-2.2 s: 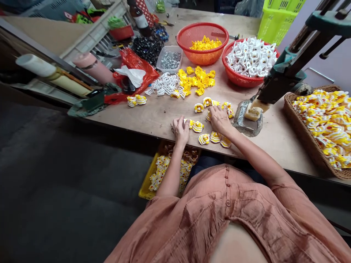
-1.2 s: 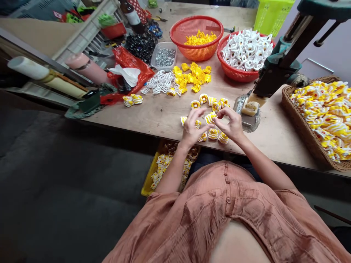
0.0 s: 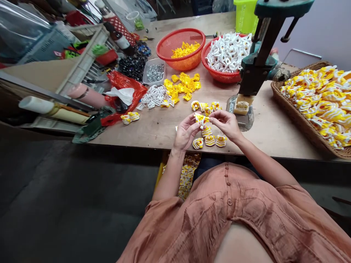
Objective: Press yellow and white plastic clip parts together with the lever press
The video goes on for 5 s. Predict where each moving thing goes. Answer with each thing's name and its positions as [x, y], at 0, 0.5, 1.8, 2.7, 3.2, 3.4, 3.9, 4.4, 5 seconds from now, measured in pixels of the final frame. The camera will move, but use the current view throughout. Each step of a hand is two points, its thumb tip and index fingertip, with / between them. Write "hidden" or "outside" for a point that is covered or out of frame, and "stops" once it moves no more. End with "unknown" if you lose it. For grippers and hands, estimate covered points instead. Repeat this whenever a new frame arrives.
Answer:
yellow and white clip: [202, 119] [192, 136] [192, 136] [192, 136] [192, 136] [192, 136] [192, 136] hidden hidden
yellow and white clip: [196, 106] [196, 105] [207, 127] [188, 123] hidden hidden hidden hidden hidden
yellow and white clip: [205, 107] [205, 107] [205, 107] [195, 103] [210, 122] [207, 121] [198, 129] hidden hidden
yellow and white clip: hidden [209, 110] [209, 110] [209, 110] [209, 110] [209, 110] [212, 108] [215, 124] [214, 126]
left hand: [199, 122]/[199, 114] [197, 112]/[194, 104] [214, 130]/[208, 121] [201, 109]/[199, 99] [215, 127]/[215, 116] [210, 127]/[209, 116] [213, 114]/[212, 107] [208, 110]/[222, 121] [209, 113]/[219, 121]
right hand: [207, 119]/[209, 119] [212, 126]/[211, 124] [212, 125]/[217, 128] [225, 124]/[224, 125] [213, 115]/[218, 120] [219, 114]/[224, 120] [224, 119]/[226, 124] [219, 121]/[217, 116] [222, 123]/[220, 123]

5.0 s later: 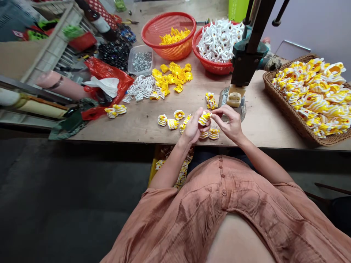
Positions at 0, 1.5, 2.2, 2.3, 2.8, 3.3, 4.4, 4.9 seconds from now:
yellow and white clip: [212, 104] [202, 112] hidden hidden hidden hidden hidden hidden
yellow and white clip: [210, 97] [210, 97] [205, 93] [206, 95] [200, 115] [203, 137] hidden hidden
large bunch of yellow and white clips: hidden [202, 131] [202, 131] [202, 131] [202, 131] [202, 131] [204, 123] [172, 162]
left hand: [200, 104]/[210, 113] [208, 117]/[204, 106] [208, 92]/[210, 91] [205, 96]/[208, 93] [198, 108]/[205, 103] [198, 131]/[203, 118] [203, 134]/[197, 112] [179, 172]/[170, 157]
right hand: [213, 114]/[211, 115] [205, 109]/[206, 110] [217, 105]/[215, 103] [216, 101]/[214, 94] [204, 114]/[206, 114] [212, 129]/[214, 127] [207, 133]/[205, 116] [173, 169]/[171, 158]

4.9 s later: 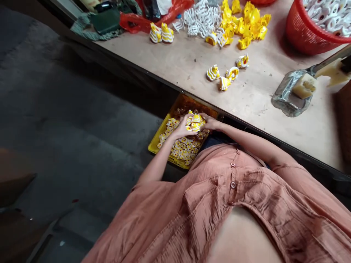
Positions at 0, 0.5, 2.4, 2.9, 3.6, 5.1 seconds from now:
left hand: [197, 135]/[194, 116] [192, 120]/[188, 115] unknown

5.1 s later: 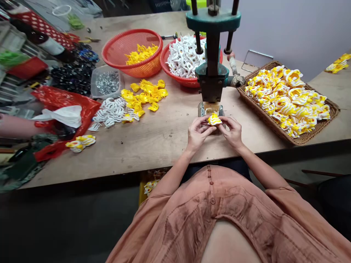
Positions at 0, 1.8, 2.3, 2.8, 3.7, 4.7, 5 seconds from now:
metal press lever with pink knob: [233, 65] [232, 118] [241, 128] [237, 102] [232, 66] stops
yellow and white clip: [214, 119] [213, 114] [213, 114] [210, 110] [187, 132] [171, 138] [171, 138]
yellow and white clip: hidden hidden hidden hidden hidden [215, 125] [210, 119]
left hand: [215, 127]/[210, 116] [217, 132]/[201, 101] [217, 132]/[201, 102] [210, 113]/[207, 109] [185, 135]/[183, 130] [211, 133]/[211, 123] [209, 122]/[205, 117]
right hand: [218, 124]/[216, 118] [220, 126]/[230, 122] [220, 123]/[232, 121] unknown

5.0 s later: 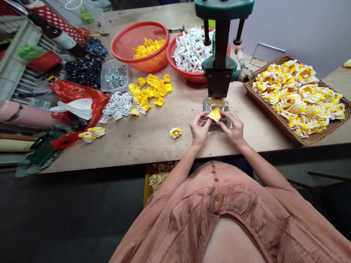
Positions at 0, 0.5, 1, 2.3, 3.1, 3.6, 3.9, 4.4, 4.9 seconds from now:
metal press lever with pink knob: [241, 59] [241, 59] [244, 44] [242, 56] stops
yellow and white clip: [214, 115] [216, 109] [217, 109] [216, 108] [219, 133] [213, 136] [189, 125] [174, 125] [176, 124]
yellow and white clip: hidden hidden hidden hidden hidden hidden hidden [274, 95] [230, 118]
left hand: [214, 118]/[210, 113] [214, 109]/[211, 105] [221, 129]/[203, 102] [215, 107]/[215, 107] [221, 143]/[221, 125] [220, 145]/[216, 128] [196, 132]/[190, 118] [179, 125]/[175, 117] [225, 133]/[224, 117]
right hand: [218, 121]/[217, 113] [222, 110]/[219, 105] outside/[244, 25] [246, 35]/[237, 56] [222, 132]/[222, 126] [219, 132]/[221, 132] [231, 123]/[232, 116] [270, 100]/[268, 91] [234, 123]/[231, 112]

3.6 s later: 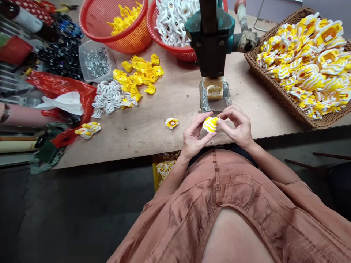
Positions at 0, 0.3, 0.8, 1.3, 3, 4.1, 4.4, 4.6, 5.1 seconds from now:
metal press lever with pink knob: [242, 18] [242, 18] [242, 18] [242, 18] outside outside [247, 15] [247, 17] [247, 17]
yellow and white clip: [211, 124] [184, 113] [169, 114] stops
yellow and white clip: hidden hidden [284, 69] [230, 102] [215, 92] [216, 91] [216, 90] [215, 105] [215, 116]
left hand: [219, 135]/[213, 115] [192, 120]/[183, 105] [174, 114]/[169, 105] [225, 120]/[222, 101] [220, 113]/[197, 84] [213, 96]/[205, 86] [212, 88]/[211, 89] [213, 100]/[213, 97] [222, 126]/[215, 110]
right hand: [217, 120]/[220, 120] [231, 108]/[231, 100] [279, 76]/[277, 64] [234, 107]/[230, 95] outside outside outside/[249, 15] [254, 68]/[247, 75] [222, 116]/[224, 114]

